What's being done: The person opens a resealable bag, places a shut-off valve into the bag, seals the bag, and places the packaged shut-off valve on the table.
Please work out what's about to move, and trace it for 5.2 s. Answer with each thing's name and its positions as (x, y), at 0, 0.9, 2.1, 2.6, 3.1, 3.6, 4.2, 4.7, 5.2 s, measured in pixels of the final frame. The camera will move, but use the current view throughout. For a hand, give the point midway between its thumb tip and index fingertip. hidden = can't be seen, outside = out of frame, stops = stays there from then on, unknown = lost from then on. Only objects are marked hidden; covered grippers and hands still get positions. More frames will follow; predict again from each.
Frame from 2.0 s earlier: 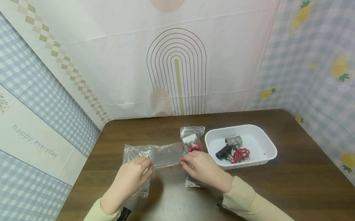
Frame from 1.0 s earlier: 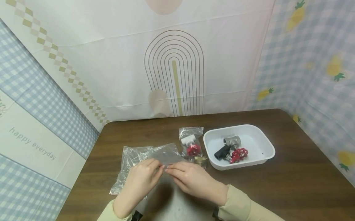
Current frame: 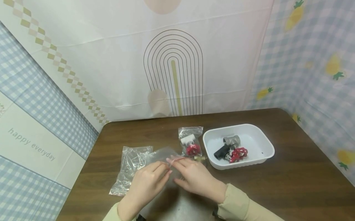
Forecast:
clear resealable bag: (165, 158) (165, 158) (166, 165) (165, 164) (165, 165) stops
right hand: (172, 170) (175, 170) (174, 176) (172, 180) (173, 183) (173, 181) (193, 168) (234, 146) (237, 147)

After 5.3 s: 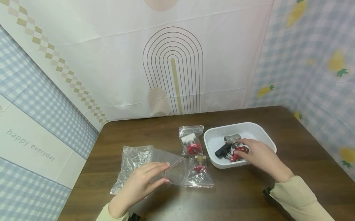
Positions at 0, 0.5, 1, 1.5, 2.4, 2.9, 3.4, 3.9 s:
clear resealable bag: (168, 166) (170, 166) (170, 165) (170, 165) (170, 161) (175, 156) (177, 156) (184, 156)
silver shut-off valve with red handwheel: (236, 143) (237, 143) (237, 141) (241, 139) (238, 135) (219, 156) (208, 165) (205, 165)
left hand: (171, 174) (173, 174) (174, 175) (174, 176) (175, 170) (179, 162) (187, 163) (194, 167)
right hand: (238, 146) (239, 151) (239, 150) (243, 144) (242, 146) (228, 164) (217, 172) (209, 170)

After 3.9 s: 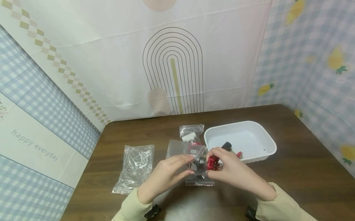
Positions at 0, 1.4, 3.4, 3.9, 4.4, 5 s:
clear resealable bag: (184, 155) (183, 157) (177, 162) (178, 172) (180, 171) (182, 170)
silver shut-off valve with red handwheel: (205, 163) (201, 161) hidden hidden hidden (181, 168)
left hand: (195, 166) (197, 162) (201, 162) (203, 168) (196, 161) (179, 151)
right hand: (209, 168) (200, 165) unknown

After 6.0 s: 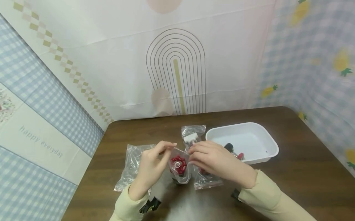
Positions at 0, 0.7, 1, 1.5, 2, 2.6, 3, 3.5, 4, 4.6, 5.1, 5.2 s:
clear resealable bag: (180, 167) (187, 164) (189, 162) (187, 165) (184, 168) (182, 171) (177, 179) (177, 182) (175, 183) stops
silver shut-off valve with red handwheel: (179, 168) (192, 169) (195, 167) (189, 165) (183, 169) (181, 174) (179, 179) (178, 181) stops
left hand: (174, 147) (174, 157) (169, 158) (168, 151) (170, 151) (176, 158) (178, 161) (179, 162) (177, 165) (176, 166) (173, 165) (172, 165)
right hand: (191, 161) (193, 152) (201, 150) (207, 150) (210, 151) (202, 153) (181, 163) stops

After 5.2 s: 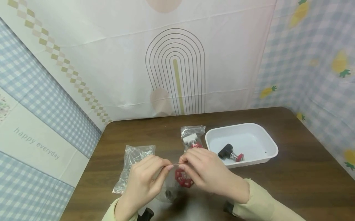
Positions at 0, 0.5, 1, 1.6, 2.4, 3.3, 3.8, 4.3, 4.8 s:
clear resealable bag: (174, 184) (174, 181) (176, 179) (176, 178) (174, 159) (170, 150) (174, 169) (178, 179) (179, 180)
silver shut-off valve with red handwheel: (177, 185) (176, 182) (176, 180) (176, 179) (176, 163) (171, 150) (175, 168) (177, 170) (178, 168)
bagged brass valve with red handwheel: (211, 174) (211, 174) (211, 174) (211, 174) (211, 174) (211, 174) (211, 174) (211, 174) (204, 169)
left hand: (173, 167) (168, 163) (165, 162) (164, 161) (161, 141) (156, 143) (167, 184) (173, 199) (183, 176)
right hand: (181, 164) (191, 162) (202, 163) (206, 163) (198, 147) (190, 149) (199, 178) (201, 193) (207, 180)

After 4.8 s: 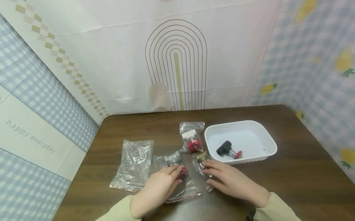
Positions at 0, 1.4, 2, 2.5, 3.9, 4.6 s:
clear resealable bag: (177, 177) (170, 137) (170, 135) (167, 137) stops
silver shut-off valve with red handwheel: (176, 165) (171, 133) stops
bagged brass valve with red handwheel: (206, 169) (203, 167) (199, 163) stops
crinkled empty clear resealable bag: (134, 166) (134, 166) (134, 166) (134, 166) (146, 178) (144, 174)
left hand: (182, 173) (175, 135) (175, 134) (162, 136) (141, 192) (137, 187)
right hand: (206, 177) (208, 173) (204, 170) (200, 168) (159, 183) (155, 172)

